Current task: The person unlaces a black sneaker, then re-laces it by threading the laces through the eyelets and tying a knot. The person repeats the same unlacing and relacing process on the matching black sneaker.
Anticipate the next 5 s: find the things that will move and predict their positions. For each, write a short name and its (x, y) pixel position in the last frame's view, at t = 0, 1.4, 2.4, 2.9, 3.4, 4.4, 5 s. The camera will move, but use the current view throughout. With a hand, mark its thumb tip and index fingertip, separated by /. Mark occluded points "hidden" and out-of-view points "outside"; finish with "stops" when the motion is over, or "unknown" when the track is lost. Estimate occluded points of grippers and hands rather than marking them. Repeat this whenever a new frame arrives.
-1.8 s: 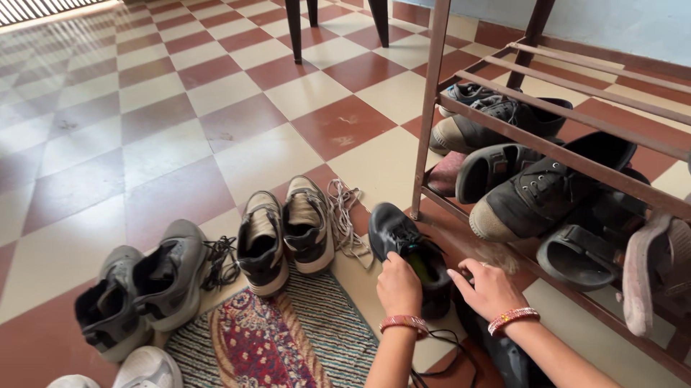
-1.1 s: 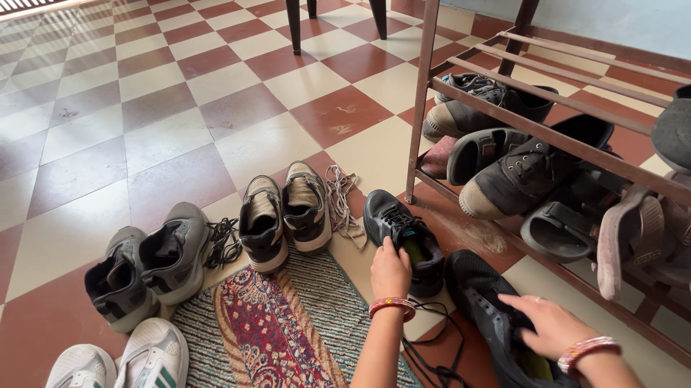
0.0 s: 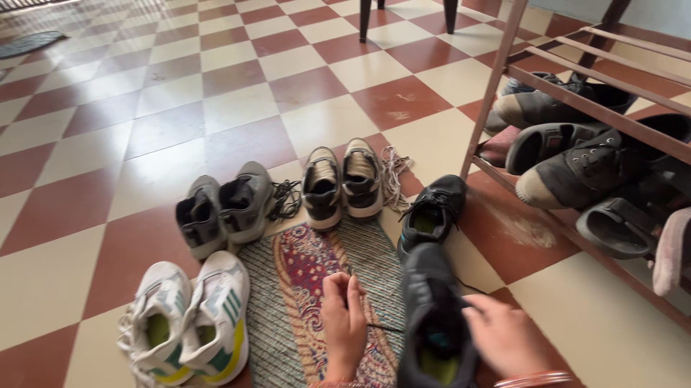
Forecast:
black sneaker: (434, 213) (434, 213) (449, 214) (435, 214) stops
black sneaker: (436, 321) (402, 336) (448, 319) (438, 325) (453, 321) (439, 334) (406, 324)
black shoelace: (383, 327) (361, 352) (341, 327) (341, 327) (398, 307) (368, 325) (311, 346)
left hand: (353, 284)/(353, 286) (345, 357)/(339, 345) (424, 239)/(415, 225) (415, 287)/(400, 251) (374, 327)/(364, 318) (303, 298)/(307, 302) (427, 350)/(431, 318)
right hand: (469, 310)/(470, 298) (432, 319)/(440, 325) (461, 348)/(470, 319) (461, 345)/(467, 318) (490, 336)/(490, 311) (467, 349)/(470, 325) (454, 349)/(439, 298)

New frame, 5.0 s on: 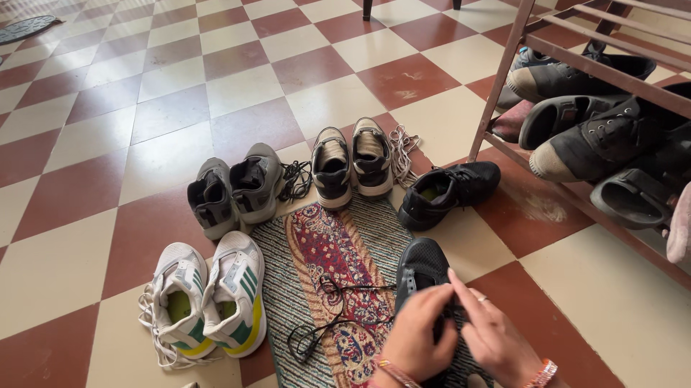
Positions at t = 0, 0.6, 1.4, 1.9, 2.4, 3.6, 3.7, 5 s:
black sneaker: (423, 296) (423, 307) (423, 298) (422, 298) (405, 354) (411, 357) (411, 357) (405, 349)
left hand: (444, 322)/(448, 291) (423, 316)/(421, 309) (439, 322)/(439, 316) (438, 325)/(435, 323) (394, 297)/(392, 287) (406, 314)/(401, 312) (405, 304)/(393, 299) (401, 323)/(398, 319)
right hand: (469, 321)/(455, 272) (462, 317)/(452, 310) (455, 322)/(452, 302) (450, 336)/(444, 309) (422, 387)/(421, 352) (440, 323)/(433, 320) (443, 320)/(434, 315) (417, 347)/(413, 332)

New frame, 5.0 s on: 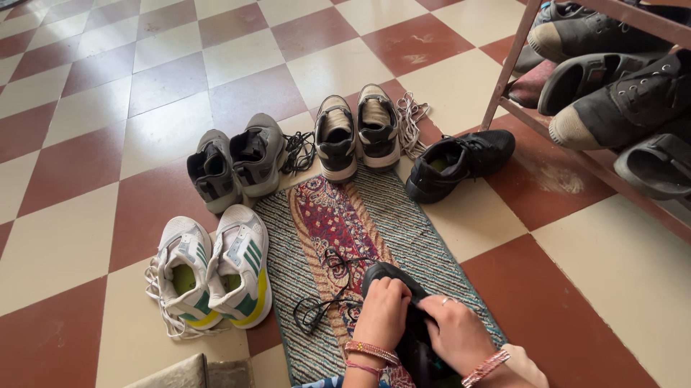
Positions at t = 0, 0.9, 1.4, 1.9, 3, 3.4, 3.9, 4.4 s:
black sneaker: (412, 323) (414, 322) (415, 324) (405, 316) (410, 307) (409, 308) (404, 303) (402, 303)
black shoelace: (333, 287) (330, 284) (329, 288) (325, 292) (324, 287) (326, 287) (318, 297) (352, 280)
left hand: (408, 297)/(405, 293) (415, 295)/(412, 292) (420, 289)/(423, 287) (409, 278)/(405, 273) (406, 274)/(405, 266) (413, 271)/(410, 269) (351, 231)/(350, 216) (327, 224)/(328, 215)
right hand: (424, 321)/(420, 306) (436, 313)/(431, 309) (430, 308)/(431, 301) (428, 296)/(426, 294) (425, 289)/(420, 291) (424, 289)/(419, 289) (421, 289)/(415, 286) (418, 286)/(414, 285)

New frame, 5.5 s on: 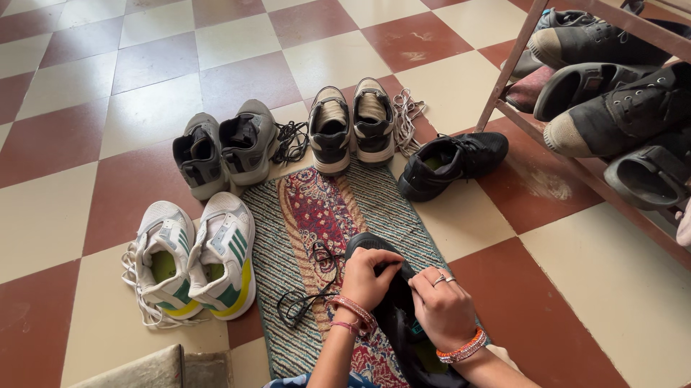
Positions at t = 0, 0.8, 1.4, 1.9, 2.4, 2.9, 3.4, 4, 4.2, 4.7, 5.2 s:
black sneaker: (402, 307) (399, 307) (408, 304) (420, 292) (423, 289) (424, 289) (421, 285) (421, 287) (417, 290) (424, 288) (424, 288)
black shoelace: (315, 286) (313, 286) (319, 286) (321, 284) (325, 278) (325, 277) (325, 278) (328, 263) (333, 261) (393, 242) (422, 237)
left hand: (397, 265)/(399, 258) (397, 287)/(401, 271) (402, 273)/(402, 270) (416, 277)/(410, 273) (411, 242)/(410, 245) (419, 251)/(407, 251) (434, 297)/(436, 297) (383, 258)/(369, 246) (398, 257)/(390, 261) (356, 243)/(357, 251) (376, 263)/(373, 267)
right hand: (413, 283)/(417, 284) (411, 282)/(416, 277) (419, 272)/(427, 268) (434, 253)/(443, 253) (429, 251)/(437, 249) (430, 250)/(430, 244) (432, 250)/(433, 248) (428, 254)/(428, 247) (418, 257)/(416, 230) (448, 235)/(450, 199) (483, 196)/(480, 211)

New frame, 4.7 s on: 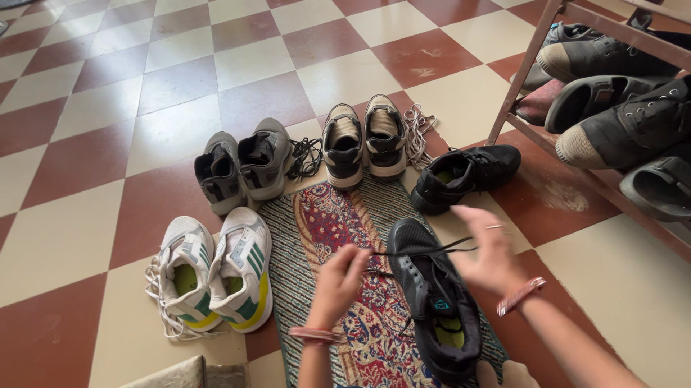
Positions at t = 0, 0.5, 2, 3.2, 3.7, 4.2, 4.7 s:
black shoelace: (405, 253) (433, 248) (431, 254) (427, 248) (428, 249) (426, 249) (423, 253)
left hand: (368, 255)/(370, 263) (389, 274)/(386, 278) (413, 260)/(416, 272) (396, 262)/(397, 254) (401, 258)/(397, 257) (397, 264)/(395, 252) (401, 265)/(390, 258)
right hand: (459, 246)/(460, 211) (493, 208)/(490, 222) (418, 274)/(412, 265) (418, 291)/(414, 263) (419, 292)/(413, 263) (416, 297)/(409, 266) (411, 278)/(405, 268)

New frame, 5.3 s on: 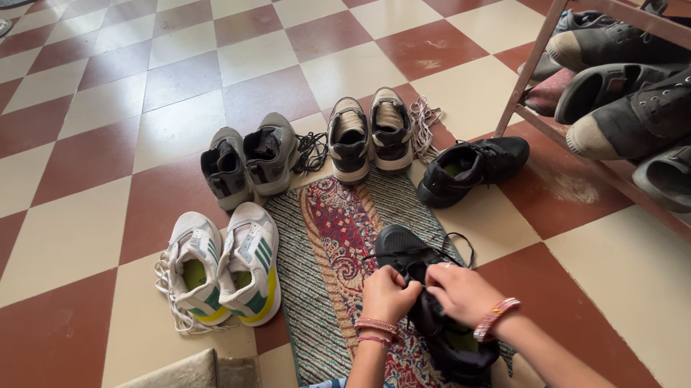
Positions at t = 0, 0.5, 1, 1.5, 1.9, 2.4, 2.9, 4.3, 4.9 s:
black sneaker: (432, 304) (447, 293) (452, 293) (444, 290) (444, 288) (446, 290) (438, 282) (445, 288) (448, 288)
black shoelace: (421, 254) (424, 239) (446, 268) (435, 244) (435, 277) (438, 252) (435, 255) (430, 249) (359, 252)
left hand: (413, 283)/(398, 288) (435, 270)/(413, 270) (423, 265)/(412, 265) (430, 264)/(412, 257) (416, 259)/(413, 254) (419, 261)/(413, 256) (413, 257)/(409, 252) (411, 246)/(385, 229) (440, 264)/(424, 257)
right hand: (431, 288)/(435, 284) (450, 241)/(444, 253) (484, 314)/(498, 330) (436, 268)/(440, 257) (469, 353)/(481, 346) (471, 274)/(478, 270) (438, 317)/(448, 313) (470, 269)/(464, 255) (462, 258)/(462, 252)

